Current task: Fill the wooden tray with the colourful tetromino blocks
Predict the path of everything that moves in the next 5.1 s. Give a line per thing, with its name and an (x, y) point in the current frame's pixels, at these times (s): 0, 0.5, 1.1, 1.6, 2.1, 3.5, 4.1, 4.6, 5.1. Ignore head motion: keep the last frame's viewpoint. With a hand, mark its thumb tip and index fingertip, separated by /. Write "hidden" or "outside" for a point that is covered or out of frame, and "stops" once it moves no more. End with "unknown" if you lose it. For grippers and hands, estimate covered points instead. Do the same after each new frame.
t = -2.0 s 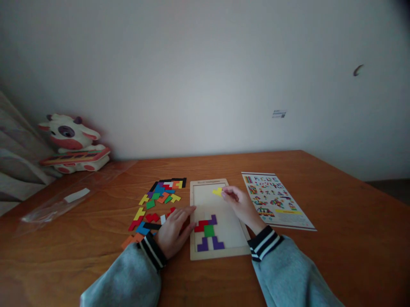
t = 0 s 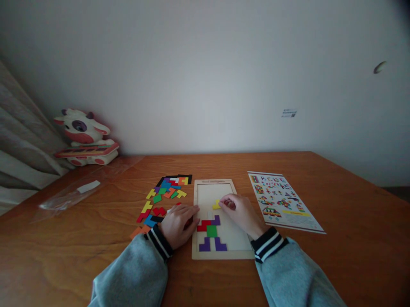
yellow T-shaped block: (217, 206) (218, 206) (218, 206) (219, 206) (222, 208) hidden hidden hidden (228, 215)
left hand: (197, 220)/(201, 210) (197, 220)/(201, 209) (197, 221)/(201, 209) (197, 221)/(202, 207) (184, 216)/(185, 205) (201, 234)/(208, 225) stops
right hand: (221, 203)/(220, 204) (222, 203)/(222, 205) (222, 204)/(222, 201) (219, 208)/(219, 203) (223, 210)/(223, 205) (217, 219)/(204, 205) (217, 219)/(204, 208) (220, 211)/(214, 205) (225, 219)/(221, 209)

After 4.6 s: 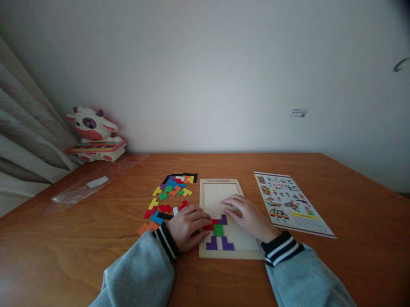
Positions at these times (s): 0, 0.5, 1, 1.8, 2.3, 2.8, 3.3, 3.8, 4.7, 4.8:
yellow T-shaped block: hidden (235, 214) (236, 216) (231, 211) stops
orange U-shaped block: (192, 219) (192, 219) (192, 219) (192, 219) (192, 219) (192, 219) hidden hidden (206, 216) (208, 216)
left hand: (208, 232)/(214, 224) (208, 231)/(214, 223) (201, 217)/(206, 210) (200, 218)/(205, 212) (197, 210)/(201, 206) (193, 209)/(192, 202) (193, 216)/(198, 212) (191, 210)/(199, 206) (203, 218)/(207, 214) (202, 220)/(210, 215)
right hand: (226, 210)/(220, 204) (231, 218)/(227, 208) (232, 220)/(227, 209) (232, 214)/(226, 207) (230, 211)/(225, 202) (233, 203)/(228, 198) (239, 196)/(234, 192) (235, 199)/(232, 195) (224, 214)/(220, 213) (220, 219)/(216, 217)

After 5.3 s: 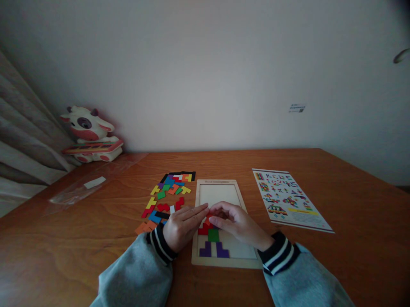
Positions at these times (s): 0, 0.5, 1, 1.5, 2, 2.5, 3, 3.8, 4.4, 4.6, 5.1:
orange U-shaped block: (209, 216) (230, 194) (225, 198) stops
left hand: (200, 220)/(211, 210) (201, 224)/(212, 221) (224, 247)/(227, 218) (226, 243)/(229, 219) (224, 242)/(229, 219) (200, 209)/(207, 203) (183, 206)/(183, 196) (184, 202)/(184, 195) (164, 187)/(165, 186) (163, 184)/(160, 189) (164, 185)/(161, 182)
right hand: (210, 220)/(207, 215) (236, 193)/(231, 189) (230, 197)/(224, 195) (228, 200)/(222, 198) (226, 209)/(223, 199) (228, 206)/(224, 197) (230, 201)/(226, 193) stops

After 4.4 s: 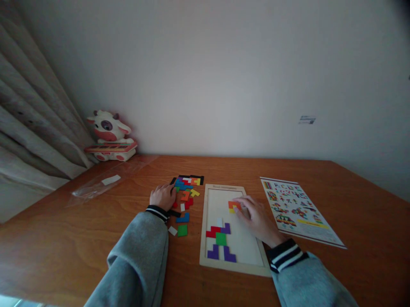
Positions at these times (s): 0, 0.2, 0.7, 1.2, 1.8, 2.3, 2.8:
black straight block: (173, 181) (174, 182) (172, 183) (173, 185) (174, 184) (173, 185) (188, 184)
left hand: (175, 189)/(175, 187) (173, 186)/(170, 190) (174, 187)/(172, 184) (173, 187)/(171, 182) (171, 186)/(169, 179) (174, 187)/(172, 183) (186, 185)/(187, 181)

